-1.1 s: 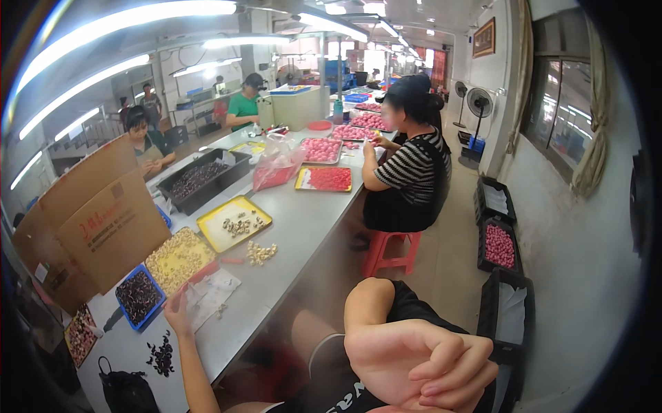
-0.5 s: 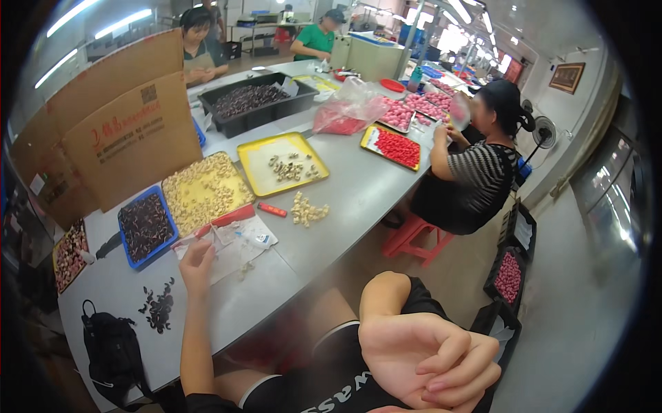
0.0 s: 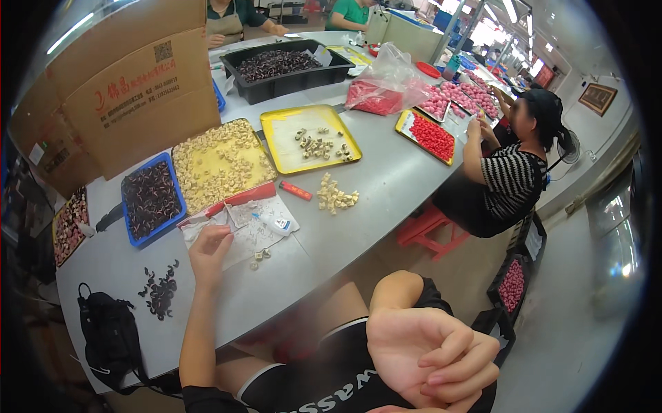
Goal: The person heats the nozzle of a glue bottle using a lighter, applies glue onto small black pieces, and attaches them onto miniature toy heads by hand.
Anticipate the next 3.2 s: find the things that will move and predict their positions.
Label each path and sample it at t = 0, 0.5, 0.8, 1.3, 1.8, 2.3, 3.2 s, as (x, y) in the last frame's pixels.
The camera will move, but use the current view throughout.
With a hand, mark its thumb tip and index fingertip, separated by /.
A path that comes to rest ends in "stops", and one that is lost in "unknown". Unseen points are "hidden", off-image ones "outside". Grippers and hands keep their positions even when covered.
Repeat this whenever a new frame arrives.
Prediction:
white glue bottle with blue nozzle: (276, 222) (276, 222) (278, 221) (259, 173) (257, 178) (254, 188) (251, 197)
left hand: (229, 240)/(227, 233) (231, 237)/(228, 231) (230, 238)/(228, 231) (232, 243)/(229, 238) (241, 242)/(235, 233) stops
right hand: (443, 408)/(424, 410) (294, 231)/(292, 213) (282, 237)/(279, 215) (266, 172)/(258, 166) (268, 163)/(253, 177) (267, 168)/(251, 182) (252, 183)/(249, 191)

